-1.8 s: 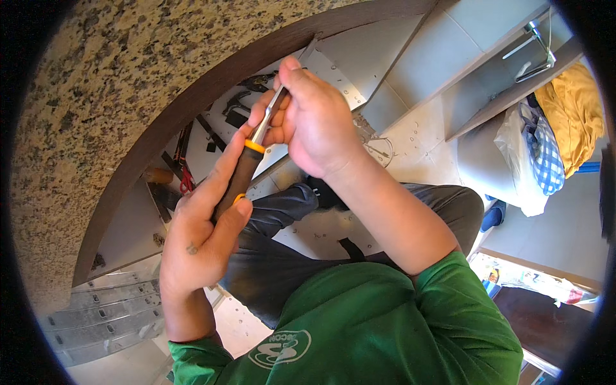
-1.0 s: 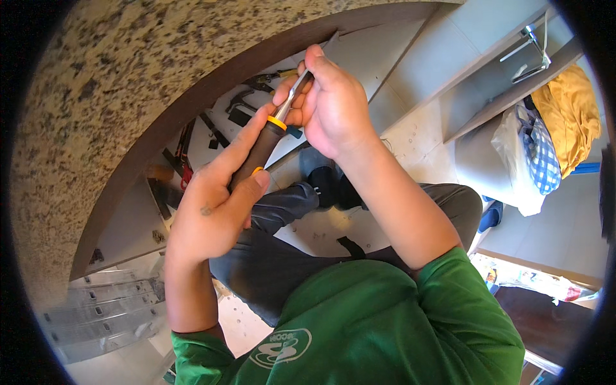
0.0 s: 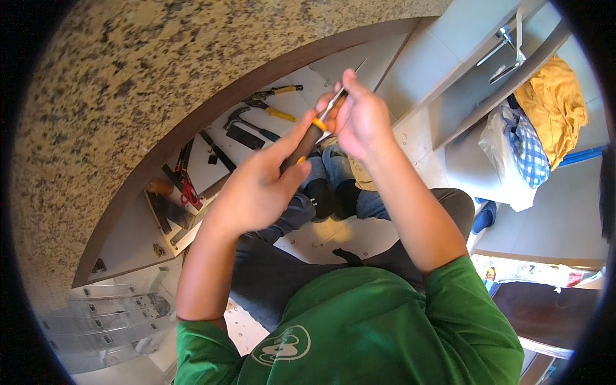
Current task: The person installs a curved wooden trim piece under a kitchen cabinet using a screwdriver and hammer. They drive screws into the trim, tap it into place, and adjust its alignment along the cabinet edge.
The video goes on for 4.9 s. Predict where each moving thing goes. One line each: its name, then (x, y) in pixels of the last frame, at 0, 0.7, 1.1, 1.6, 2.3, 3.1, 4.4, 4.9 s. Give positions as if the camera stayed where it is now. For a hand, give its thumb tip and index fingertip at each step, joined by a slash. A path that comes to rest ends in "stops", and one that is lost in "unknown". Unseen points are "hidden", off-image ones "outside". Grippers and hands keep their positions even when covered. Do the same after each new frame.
chisel with black and yellow handle: (321, 122) (291, 144) (298, 154) (282, 181) (297, 135) (287, 125) (293, 121) (311, 115)
left hand: (307, 166)/(308, 118) (290, 181)/(269, 129) (286, 189)/(274, 155) (288, 212)/(272, 176) (289, 165)/(275, 126) (279, 152)/(270, 118) (282, 151)/(274, 115) (304, 141)/(297, 106)
right hand: (350, 70)/(335, 83) (332, 71)/(313, 85) (341, 73)/(319, 92) (327, 103)/(326, 104) (340, 68)/(314, 81) (337, 60)/(313, 77) (343, 58)/(317, 71) (353, 54)/(334, 67)

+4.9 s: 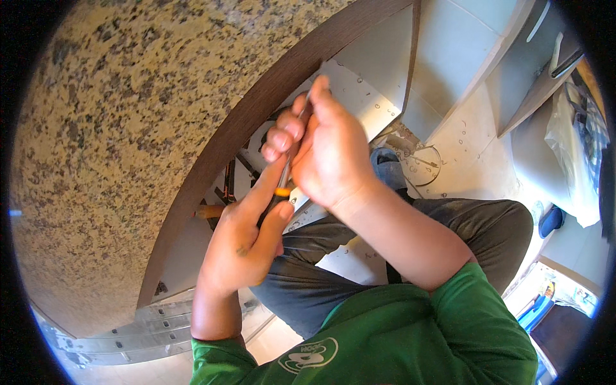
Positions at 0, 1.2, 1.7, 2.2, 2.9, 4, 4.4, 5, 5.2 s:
chisel with black and yellow handle: (285, 181) (277, 183) (285, 180) (312, 151) (279, 187) (292, 175) (295, 167) (297, 162) (299, 158)
left hand: (285, 210)/(278, 163) (278, 209)/(270, 164) (289, 202)/(279, 155) (313, 177)/(304, 132) (283, 215)/(270, 170) (292, 205)/(281, 160) (297, 197)/(286, 151) (298, 190)/(288, 146) (300, 184)/(292, 138)
right hand: (328, 74)/(302, 107) (317, 77)/(291, 110) (325, 68)/(301, 102) (355, 51)/(331, 76) (315, 80)/(290, 114) (329, 69)/(306, 101) (332, 66)/(308, 97) (339, 58)/(315, 89) (340, 56)/(316, 85)

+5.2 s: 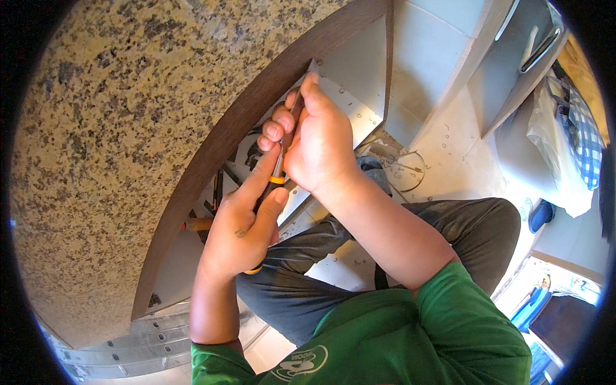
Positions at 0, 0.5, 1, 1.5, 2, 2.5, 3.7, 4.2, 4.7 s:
chisel with black and yellow handle: (279, 169) (278, 183) (280, 171) (305, 146) (292, 163) (342, 132) (289, 274) (292, 286) (306, 280)
left hand: (281, 193)/(273, 151) (283, 209)/(270, 167) (283, 197)/(273, 155) (307, 169)/(300, 126) (299, 184)/(287, 142) (342, 151)/(338, 107) (295, 289)/(283, 263) (297, 300)/(285, 271) (319, 295)/(300, 266)
right hand: (315, 71)/(294, 100) (309, 81)/(285, 113) (315, 71)/(293, 102) (336, 54)/(317, 79) (321, 64)/(303, 90) (368, 45)/(351, 65) (324, 80)/(358, 36) (378, 193)/(374, 187) (418, 215)/(416, 216)

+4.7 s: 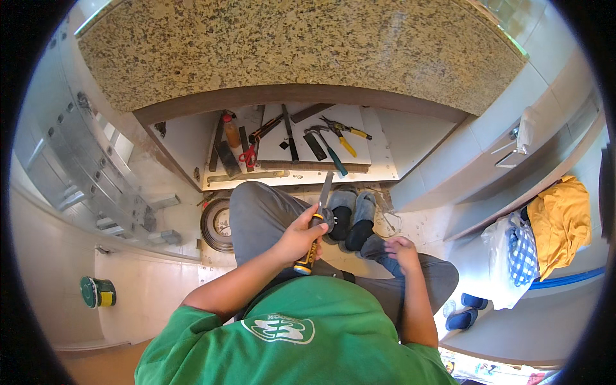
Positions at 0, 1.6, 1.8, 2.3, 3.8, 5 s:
chisel with black and yellow handle: (319, 215) (370, 265) (369, 264) (423, 361) (334, 268) (352, 246)
left hand: (326, 228)/(316, 206) (289, 158)/(293, 162) (284, 162)/(293, 171) (259, 152)/(271, 162) (257, 162)/(268, 173) (272, 158)/(279, 169)
right hand: (392, 241)/(388, 243) (376, 252)/(377, 250) (374, 253)/(375, 251) (356, 238)/(360, 235) (348, 243)/(348, 240) (351, 248)/(350, 250)

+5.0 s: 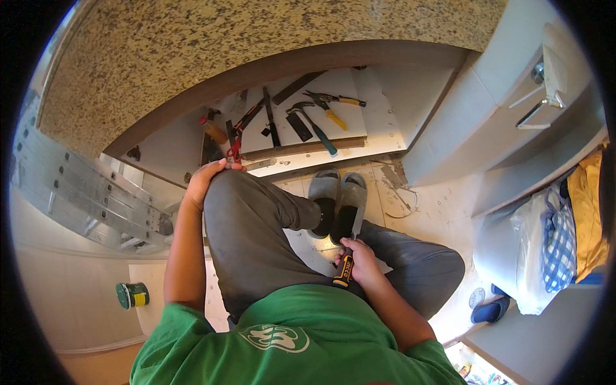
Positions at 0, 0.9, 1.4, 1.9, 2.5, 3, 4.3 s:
chisel with black and yellow handle: (346, 237) (343, 250) (346, 247) hidden hidden hidden hidden
left hand: (224, 160)/(239, 167) (351, 72)/(349, 69) (376, 67)/(371, 64) (388, 70)/(388, 71) (393, 67)/(396, 69) (374, 91)/(376, 113) (294, 176)/(295, 137)
right hand: (344, 239)/(345, 241) (345, 242)/(346, 244) (345, 244)/(343, 245) (344, 243)/(345, 244) (345, 244)/(344, 244) (363, 230)/(353, 240) (334, 122)/(315, 136)

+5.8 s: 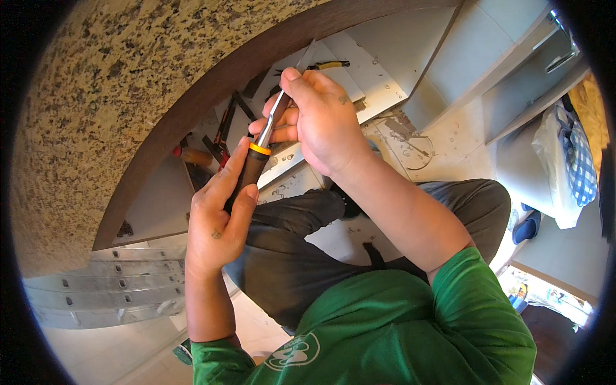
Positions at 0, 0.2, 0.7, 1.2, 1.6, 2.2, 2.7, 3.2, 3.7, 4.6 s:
left hand: (251, 189)/(242, 147) (248, 186)/(241, 142) (249, 181)/(246, 136) (302, 138)/(304, 89) (259, 177)/(255, 133) (258, 173)/(254, 127) (255, 176)/(251, 130) (260, 166)/(258, 122) (255, 178)/(250, 132) (266, 165)/(263, 120)
right hand: (293, 67)/(281, 89) (293, 67)/(281, 87) (298, 62)/(288, 83) (365, 34)/(352, 47) (315, 56)/(300, 79) (320, 47)/(300, 75) (314, 50)/(297, 73) (319, 49)/(305, 67) (317, 48)/(301, 71) (325, 42)/(308, 66)

